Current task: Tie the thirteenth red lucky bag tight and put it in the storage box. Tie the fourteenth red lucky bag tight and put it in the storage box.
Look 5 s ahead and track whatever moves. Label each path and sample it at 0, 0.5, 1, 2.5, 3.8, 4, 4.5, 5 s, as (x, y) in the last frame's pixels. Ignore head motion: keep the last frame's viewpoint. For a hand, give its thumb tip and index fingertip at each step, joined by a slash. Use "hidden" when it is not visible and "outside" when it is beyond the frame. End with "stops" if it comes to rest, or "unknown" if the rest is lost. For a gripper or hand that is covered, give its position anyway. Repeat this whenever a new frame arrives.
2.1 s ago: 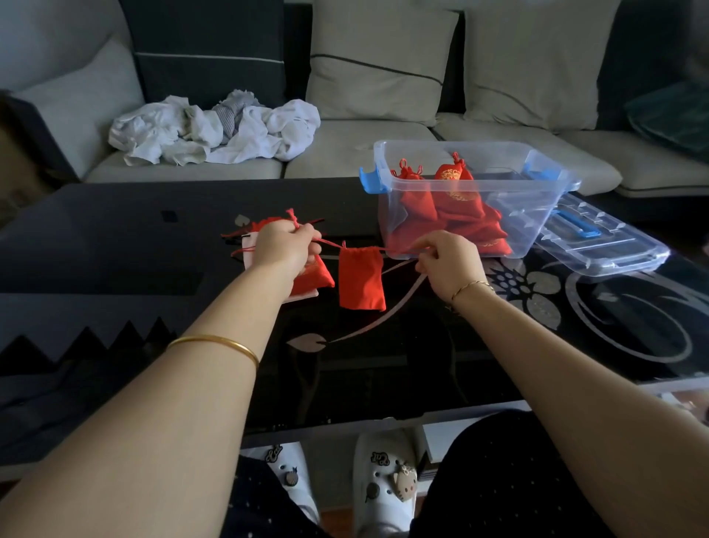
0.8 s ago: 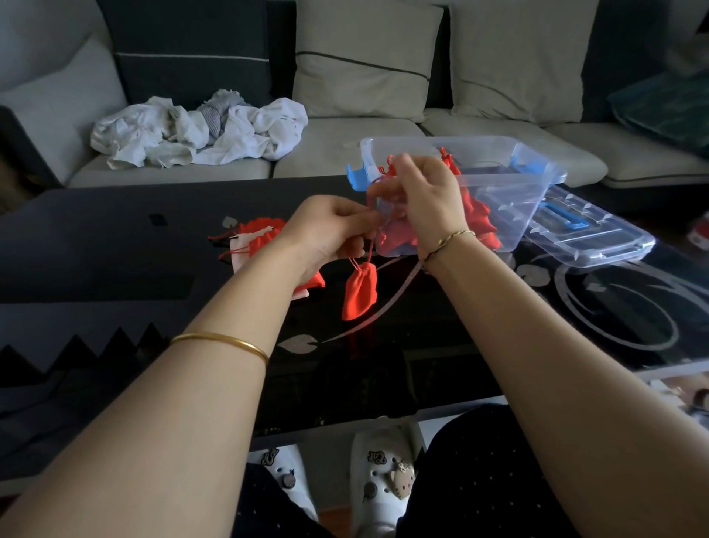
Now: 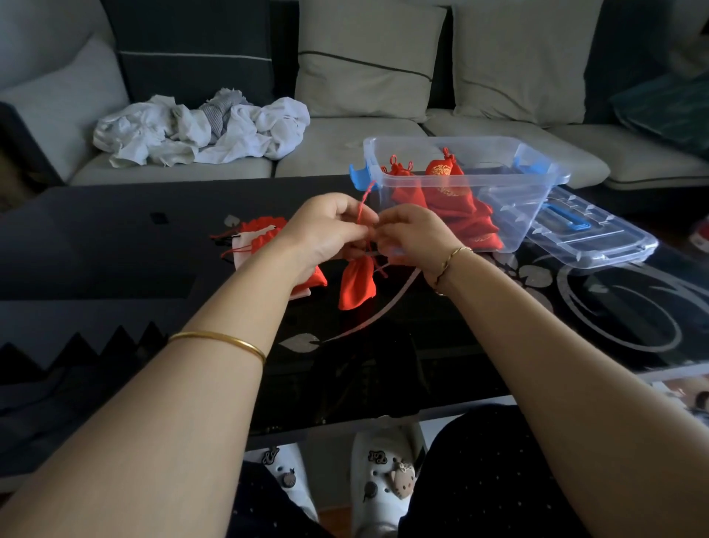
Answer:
small red drawstring bag: (357, 283) (352, 297) (359, 278) (365, 291) (371, 272) (373, 272) (387, 245) (429, 131)
left hand: (368, 232)/(376, 222) (364, 224)/(376, 203) (334, 217)/(339, 230) (362, 239)/(365, 243) (362, 230)/(358, 236) (350, 228)/(354, 236) (373, 212)/(373, 218) (334, 216)/(347, 215)
right hand: (381, 233)/(367, 228) (363, 240)/(353, 248) (392, 215)/(394, 227) (374, 242)/(369, 240) (376, 240)/(374, 246) (394, 240)/(390, 248) (385, 242)/(393, 232) (441, 124)/(441, 121)

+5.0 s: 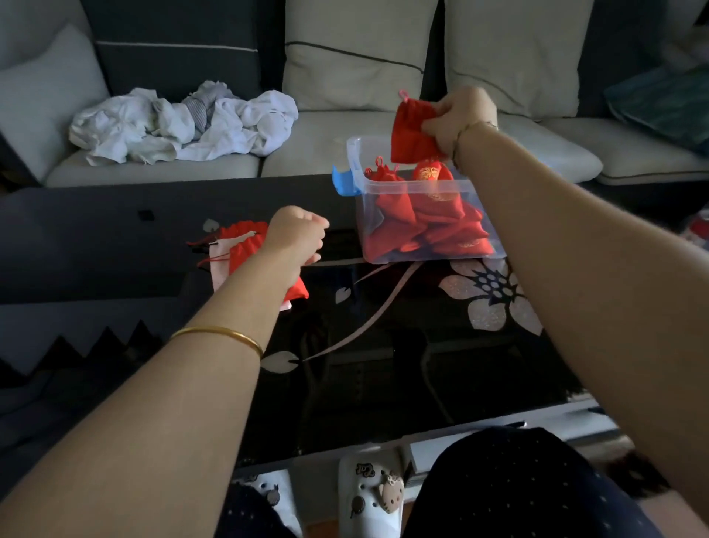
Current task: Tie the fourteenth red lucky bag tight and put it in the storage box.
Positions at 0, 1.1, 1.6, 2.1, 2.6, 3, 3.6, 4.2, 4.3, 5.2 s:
small red drawstring bag: (414, 132) (411, 171) stops
red drawstring bag with gold emblem: (250, 253) (291, 266) (344, 271) (344, 271) (343, 273) (342, 273) (344, 262) (347, 300) (350, 304) (345, 299)
left hand: (313, 225)/(327, 223) (272, 239)/(268, 247) (315, 251)/(316, 239) (315, 239)/(316, 231) (287, 219)/(304, 224) (276, 223)/(280, 226) (247, 197)/(251, 210) (377, 195)/(375, 205) (380, 193)/(377, 205) (363, 210)/(381, 191)
right hand: (426, 125)/(427, 121) (312, 290)/(319, 279) (398, 252)/(393, 232) (412, 214)/(386, 255) (396, 236)/(391, 240) (411, 244)/(403, 238) (448, 216)/(448, 226) (379, 150)/(365, 170) (397, 143)/(379, 166) (383, 205)/(362, 210)

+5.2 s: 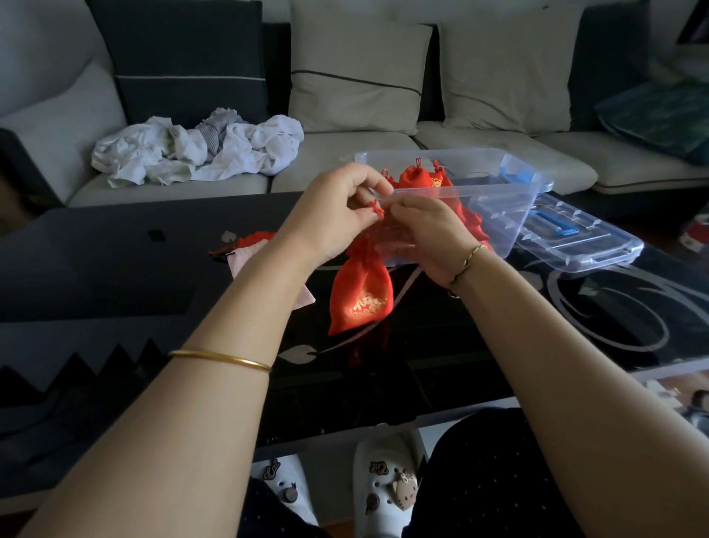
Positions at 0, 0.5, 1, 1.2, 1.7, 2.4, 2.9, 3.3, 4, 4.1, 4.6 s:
red drawstring bag with gold emblem: (361, 288) (365, 285) (374, 282) (370, 276) (374, 289) (370, 289) (372, 281) (374, 283) (376, 269) (386, 257) (428, 136)
left hand: (374, 212)/(390, 194) (370, 197)/(385, 170) (336, 204)/(352, 230) (314, 209)/(319, 215) (395, 229)/(390, 237) (366, 222)/(366, 224) (352, 208)/(352, 193) (377, 223)/(375, 219) (364, 210)/(374, 219) (369, 207)/(379, 212) (354, 182)/(361, 178)
right hand: (391, 208)/(373, 213) (366, 216)/(360, 221) (410, 193)/(410, 209) (411, 214)/(417, 224) (400, 181)/(393, 204) (368, 237)/(370, 228) (373, 229)/(379, 243) (377, 228)/(382, 232) (374, 248)/(378, 241) (375, 272)/(389, 245) (443, 131)/(448, 141)

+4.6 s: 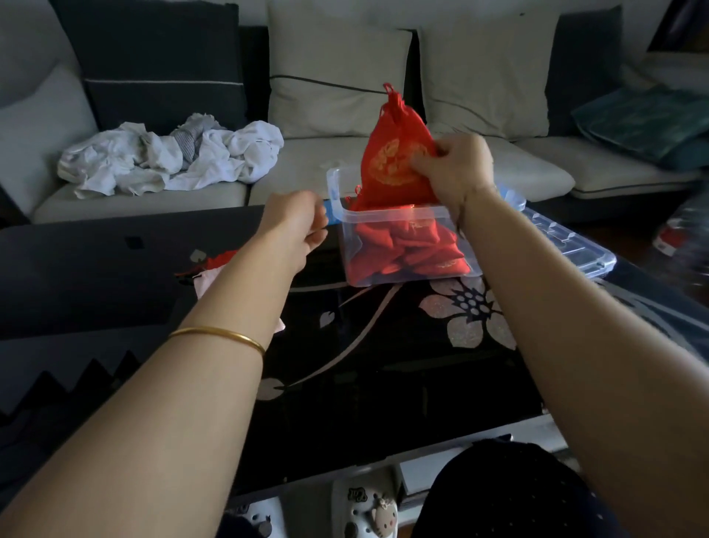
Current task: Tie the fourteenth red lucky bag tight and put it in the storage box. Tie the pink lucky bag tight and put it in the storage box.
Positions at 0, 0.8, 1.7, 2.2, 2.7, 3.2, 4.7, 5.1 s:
red drawstring bag with gold emblem: (397, 158) (368, 203) stops
pink drawstring bag: (213, 285) (239, 303) (315, 369) (312, 354) (319, 345) (345, 336) (363, 359) (363, 350)
left hand: (320, 206)/(327, 203) (286, 328)/(267, 321) (279, 328)/(272, 335) (309, 295)/(301, 291) (312, 288)/(303, 270) (293, 280)/(300, 286) (330, 273)/(324, 287) (314, 258)/(325, 267)
right hand: (410, 153)/(417, 163) (290, 309)/(280, 298) (332, 388)/(342, 391) (350, 307)/(342, 306) (359, 284)/(356, 297) (389, 263)/(376, 275) (345, 220)/(329, 235) (321, 273)/(311, 279)

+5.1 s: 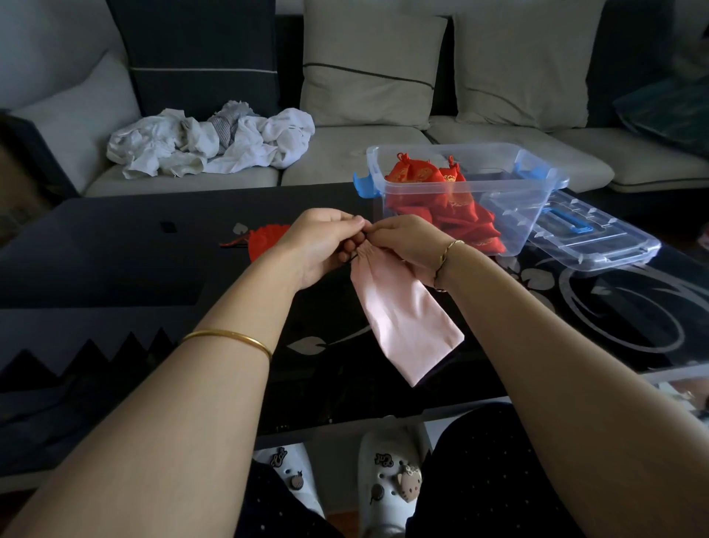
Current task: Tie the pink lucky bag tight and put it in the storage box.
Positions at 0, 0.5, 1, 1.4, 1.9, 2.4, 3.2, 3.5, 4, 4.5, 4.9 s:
pink drawstring bag: (403, 313) (395, 298) (389, 310) (383, 307) (380, 306) (340, 289) (373, 336) (377, 333) (381, 325) (384, 312) (373, 309)
left hand: (359, 224)/(371, 231) (353, 226)/(354, 217) (345, 220)/(359, 213) (351, 218)/(360, 213) (353, 219)/(355, 215) (335, 200)/(338, 203) (358, 238)/(366, 248) (356, 234)/(363, 242) (352, 229)/(357, 231) (353, 227)/(348, 221) (365, 216)/(366, 217)
right hand: (364, 240)/(356, 244) (369, 211)/(366, 226) (358, 232)/(352, 238) (360, 228)/(355, 233) (375, 212)/(373, 231) (388, 239)/(385, 254) (364, 212)/(364, 223) (375, 224)/(364, 234) (354, 240)/(358, 232) (361, 231)/(358, 236) (364, 230)/(370, 236)

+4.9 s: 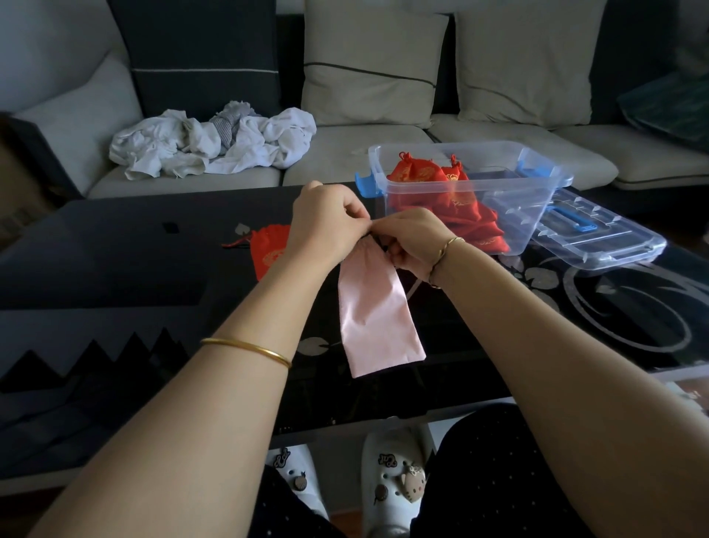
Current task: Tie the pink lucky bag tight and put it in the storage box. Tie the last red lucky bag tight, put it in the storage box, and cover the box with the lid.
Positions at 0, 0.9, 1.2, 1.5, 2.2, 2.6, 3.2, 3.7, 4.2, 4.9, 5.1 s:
pink drawstring bag: (377, 310) (359, 286) (390, 275) (413, 166) (419, 163) (444, 167) stops
red drawstring bag with gold emblem: (269, 250) (269, 250) (269, 250) (275, 232) (319, 258) (358, 291) (365, 306) (364, 288) (368, 297) (338, 266) (338, 287)
left hand: (367, 216)/(369, 217) (326, 204)/(317, 211) (327, 199)/(336, 216) (310, 221)/(317, 228) (336, 269)/(332, 264) (370, 293)/(378, 293) (333, 273)/(333, 248) (331, 243)/(337, 253) (308, 243)/(310, 259) (333, 165)/(348, 175) (388, 213)/(387, 218)
right hand: (366, 230)/(373, 236) (355, 234)/(369, 231) (377, 242)/(385, 242) (416, 153)/(421, 150) (422, 169)/(419, 175) (426, 149)/(420, 155) (375, 284)/(371, 271) (404, 257)/(397, 249) (431, 232)/(432, 253) (429, 184)/(428, 194) (386, 160)/(386, 180)

